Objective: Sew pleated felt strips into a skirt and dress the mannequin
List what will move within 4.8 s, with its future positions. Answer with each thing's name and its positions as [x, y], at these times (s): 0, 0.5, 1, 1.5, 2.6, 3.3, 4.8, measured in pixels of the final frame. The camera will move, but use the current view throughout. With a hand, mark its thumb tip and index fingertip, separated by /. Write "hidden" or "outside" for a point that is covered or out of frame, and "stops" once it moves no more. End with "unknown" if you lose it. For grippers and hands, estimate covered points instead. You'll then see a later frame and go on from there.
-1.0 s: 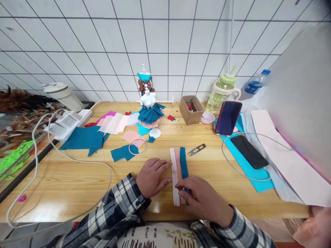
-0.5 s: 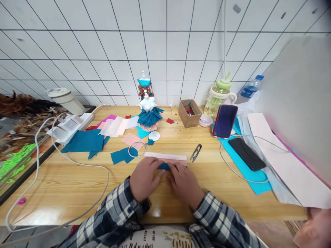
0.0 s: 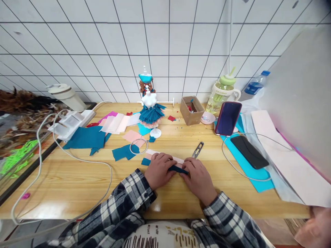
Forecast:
thin white tape roll: [138, 146] [138, 146] [138, 146] [138, 146] [124, 138] [160, 161] [146, 155]
small teal felt scrap: [125, 152] [125, 152] [125, 152] [125, 152] [127, 161] [117, 169] [117, 169]
left hand: [175, 172]/[177, 164] [176, 170]/[179, 165] [175, 173]/[178, 173] [174, 177]/[180, 177] [126, 143]/[126, 143] [163, 170]/[166, 171] [139, 159]/[141, 161]
right hand: [183, 173]/[182, 170] [185, 171]/[179, 167] [185, 172]/[182, 171] [184, 174]/[181, 168] [192, 165]/[188, 162] [170, 169]/[168, 158] [190, 169]/[186, 170]

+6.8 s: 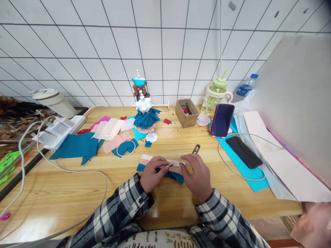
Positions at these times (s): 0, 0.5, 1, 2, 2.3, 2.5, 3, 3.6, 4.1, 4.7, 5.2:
left hand: [170, 166]/[173, 165] [171, 177]/[178, 164] [171, 170]/[175, 169] [169, 167]/[171, 169] [170, 170]/[170, 172] [170, 171]/[171, 174] [169, 173]/[172, 175] [167, 172]/[171, 173] [169, 172]/[172, 172] [166, 168]/[170, 168] [170, 175]/[172, 176]
right hand: [181, 164]/[180, 157] [179, 166]/[176, 164] [175, 166]/[173, 168] [174, 171]/[170, 168] [173, 171]/[172, 172] [173, 172]/[174, 173] [186, 156]/[191, 157] [193, 108]/[190, 107] [195, 108]/[195, 106] [171, 168]/[169, 167] [173, 176]/[170, 173]

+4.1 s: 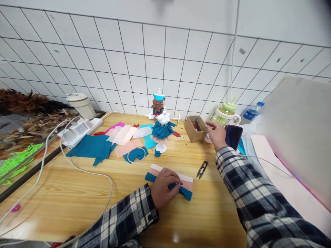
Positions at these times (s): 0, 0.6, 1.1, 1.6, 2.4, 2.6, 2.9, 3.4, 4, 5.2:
left hand: [179, 183]/[183, 185] [178, 179]/[181, 180] [181, 187]/[183, 189] [187, 196]/[191, 194] [185, 192]/[189, 193] [184, 193]/[189, 195] [183, 193]/[188, 194] [183, 193]/[188, 194] [185, 192]/[192, 186] [186, 192]/[188, 188]
right hand: [207, 125]/[206, 123] [183, 180]/[180, 178] [185, 188]/[181, 185] [196, 193]/[193, 192] [195, 199]/[189, 195] [199, 202]/[189, 193] [200, 204]/[189, 193] [199, 203]/[191, 194] [193, 196]/[192, 187] [192, 197]/[191, 196]

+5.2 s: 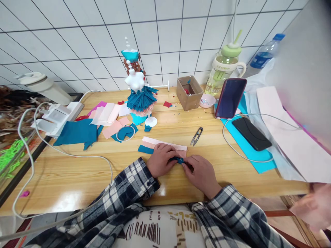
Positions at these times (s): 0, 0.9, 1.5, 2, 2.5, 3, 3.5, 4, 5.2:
layered white, pink and teal felt strips: [164, 149] [163, 151] [155, 143] [162, 139] [162, 143] [154, 144] [158, 148] [155, 154] [157, 149]
metal thread snips: [197, 136] [197, 136] [197, 136] [197, 136] [197, 136] [197, 136] [187, 138] [177, 139] [185, 137]
left hand: [177, 161]/[180, 157] [177, 159]/[186, 150] [164, 144]/[167, 134] [161, 142]/[163, 141] [160, 144]/[162, 145] [156, 140]/[154, 146] [162, 147]/[157, 150] [160, 155]/[162, 150] [163, 148]/[158, 139]
right hand: [184, 164]/[183, 163] [187, 160]/[187, 158] [181, 138]/[171, 136] [175, 145]/[165, 136] [169, 140]/[167, 134] [201, 133]/[191, 128] [193, 140]/[188, 137] [175, 142]/[172, 142] [178, 140]/[177, 134]

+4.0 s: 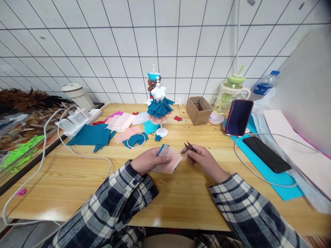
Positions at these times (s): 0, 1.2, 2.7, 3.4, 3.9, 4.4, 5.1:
layered white, pink and teal felt strips: [169, 159] [169, 156] [187, 144] [160, 154] [173, 149] [167, 181] [170, 182]
metal thread snips: [190, 148] [198, 147] [198, 147] [205, 148] [210, 148] stops
left hand: [174, 159]/[175, 157] [176, 155]/[171, 146] [185, 154]/[184, 145] [162, 141]/[160, 147] [159, 133]/[168, 138] [174, 157]/[176, 153] [176, 151]/[175, 144]
right hand: [188, 151]/[184, 152] [191, 149]/[189, 144] [196, 148]/[194, 146] [197, 156]/[191, 137] [189, 155]/[188, 144] [188, 150]/[184, 149] [187, 152]/[186, 153]

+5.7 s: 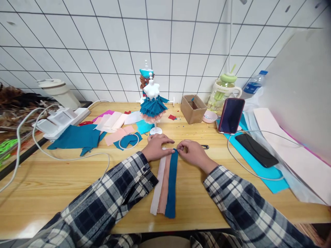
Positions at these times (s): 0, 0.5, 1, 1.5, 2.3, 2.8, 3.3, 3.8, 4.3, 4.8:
layered white, pink and teal felt strips: [165, 182] [167, 181] [167, 180] [167, 180] [164, 183] [162, 183] [164, 183] [173, 173] [174, 150] [175, 149]
left hand: [175, 151]/[175, 145] [174, 150]/[173, 149] [166, 149]/[165, 148] [166, 150]/[167, 150] [165, 150]/[170, 153] [165, 150]/[169, 153] [169, 149]/[172, 142] [172, 159]/[173, 144] [161, 151]/[166, 153] [162, 150]/[166, 152]
right hand: [179, 151]/[178, 151] [177, 151]/[176, 150] [177, 151]/[176, 151] [177, 151]/[174, 148] [180, 155]/[175, 147] [179, 154]/[175, 153] [179, 151]/[177, 151] [184, 144]/[185, 146] [185, 151]/[181, 139] [187, 149]/[184, 142]

